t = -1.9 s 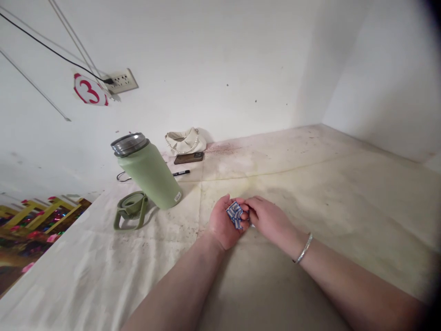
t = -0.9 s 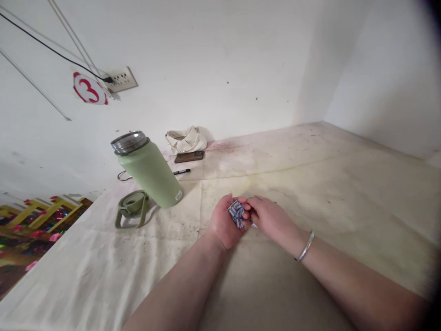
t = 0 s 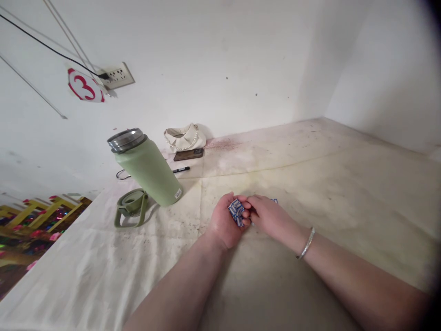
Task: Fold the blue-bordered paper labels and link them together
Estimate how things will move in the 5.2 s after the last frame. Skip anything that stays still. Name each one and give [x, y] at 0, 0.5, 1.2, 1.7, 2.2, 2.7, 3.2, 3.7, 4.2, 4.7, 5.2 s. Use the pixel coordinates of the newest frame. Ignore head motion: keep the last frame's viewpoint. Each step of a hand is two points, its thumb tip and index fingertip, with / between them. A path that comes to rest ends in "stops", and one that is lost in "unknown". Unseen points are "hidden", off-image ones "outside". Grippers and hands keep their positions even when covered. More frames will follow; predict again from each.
bunch of folded blue-bordered paper labels: [236, 211] [238, 220] [234, 215] [236, 210] [240, 217] [240, 220] [239, 218] [238, 218] [238, 219] stops
left hand: [234, 196]/[244, 200] [243, 203]/[247, 206] [233, 196]/[240, 203] [235, 197]/[244, 202] [242, 198]/[250, 202] [243, 200]/[250, 204] [242, 197]/[249, 206] [243, 199]/[250, 203] [243, 200]/[250, 205] [243, 201]/[250, 204] [245, 203]/[252, 206]
right hand: [252, 211]/[245, 210] [251, 216]/[247, 217] [241, 209]/[237, 201] [240, 217]/[234, 209] [242, 215]/[237, 207] [244, 208]/[241, 210] [244, 206]/[241, 207] [243, 207]/[239, 201] [242, 207]/[238, 203] stops

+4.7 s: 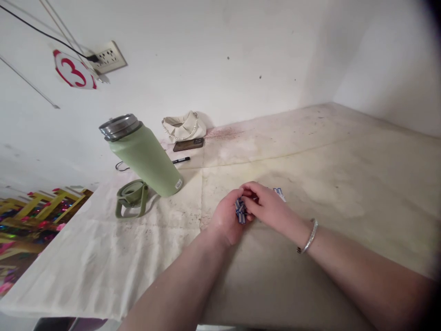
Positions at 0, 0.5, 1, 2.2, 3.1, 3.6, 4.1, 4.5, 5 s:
bunch of folded blue-bordered paper labels: [240, 210] [241, 211] [242, 213] [246, 221] [247, 222] [247, 223] [249, 225] stops
left hand: [245, 191]/[253, 193] [248, 192]/[255, 195] [248, 194]/[257, 196] [253, 200]/[257, 201] [253, 201]/[258, 203] stops
right hand: [245, 198]/[240, 194] [243, 199]/[239, 196] [243, 199]/[238, 197] [246, 205]/[239, 202] [247, 207]/[240, 206] [247, 207]/[242, 211] stops

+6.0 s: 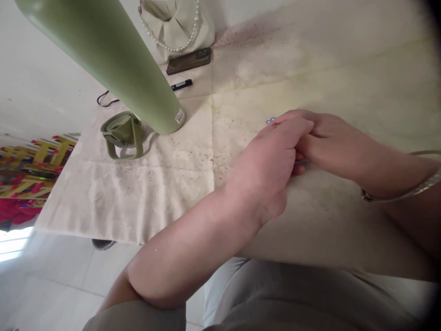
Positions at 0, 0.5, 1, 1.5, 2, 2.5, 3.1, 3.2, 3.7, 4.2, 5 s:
bunch of folded blue-bordered paper labels: [286, 167] [286, 166] [285, 164] [271, 151] hidden hidden [291, 128] [291, 129] [291, 128] [283, 131] [293, 131]
left hand: [307, 126]/[316, 131] [307, 125]/[314, 135] [299, 130]/[308, 133] [287, 117]/[292, 128] [282, 102]/[288, 134] [290, 105]/[293, 131] [298, 106]/[294, 124] [298, 107]/[294, 123] [299, 106]/[289, 126] [312, 114]/[293, 128] [299, 87]/[297, 113]
right hand: [284, 139]/[272, 144] [284, 137]/[281, 147] [278, 136]/[272, 144] [270, 132]/[271, 137] [268, 138]/[276, 137] [272, 136]/[265, 127] [274, 137]/[264, 109] [274, 138]/[264, 109] [273, 139]/[265, 111] [277, 144]/[266, 130] unknown

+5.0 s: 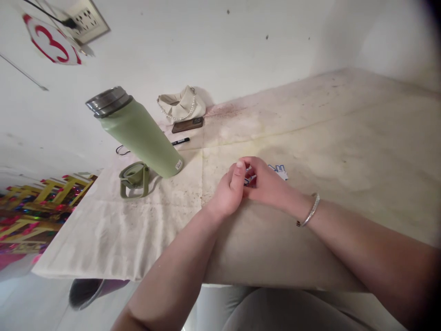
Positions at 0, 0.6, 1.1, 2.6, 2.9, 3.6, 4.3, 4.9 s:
bunch of folded blue-bordered paper labels: [249, 180] [240, 182] [241, 186] [237, 186] [241, 184] [240, 184] [244, 178] [246, 173]
left hand: [242, 161]/[254, 168] [223, 154]/[256, 171] [227, 155]/[258, 170] [229, 158]/[252, 165] [233, 159]/[254, 165] [230, 159]/[249, 168] [242, 163]/[256, 171] [252, 168]/[254, 165]

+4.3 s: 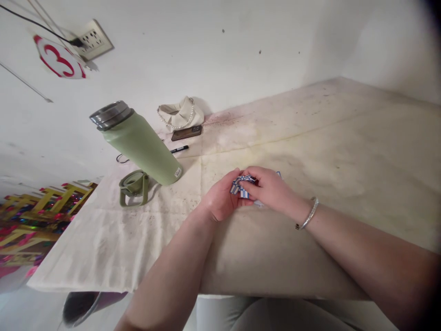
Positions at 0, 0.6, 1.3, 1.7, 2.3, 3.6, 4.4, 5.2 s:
bunch of folded blue-bordered paper labels: [242, 186] [244, 180] [244, 178] [242, 177] [245, 178] [244, 182] [247, 183] [249, 183]
left hand: [239, 171]/[253, 179] [249, 176]/[251, 172] [242, 184]/[249, 175] [241, 182]/[246, 171] [241, 185]/[248, 173] [242, 189]/[247, 179] [247, 194]/[247, 184] [250, 197]/[248, 187]

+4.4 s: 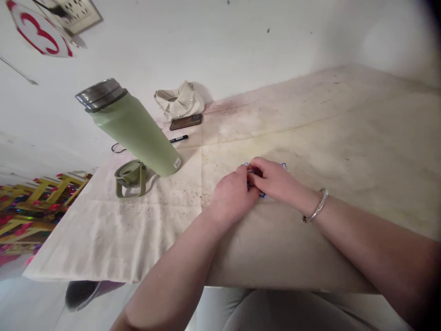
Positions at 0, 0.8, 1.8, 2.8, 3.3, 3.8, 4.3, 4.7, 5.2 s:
left hand: [251, 185]/[250, 175] [254, 189]/[251, 179] [252, 187]/[252, 177] [248, 181]/[253, 173] [247, 181]/[252, 173] [248, 183]/[252, 176] [254, 188]/[252, 180] [257, 192]/[252, 182] [261, 193]/[253, 183]

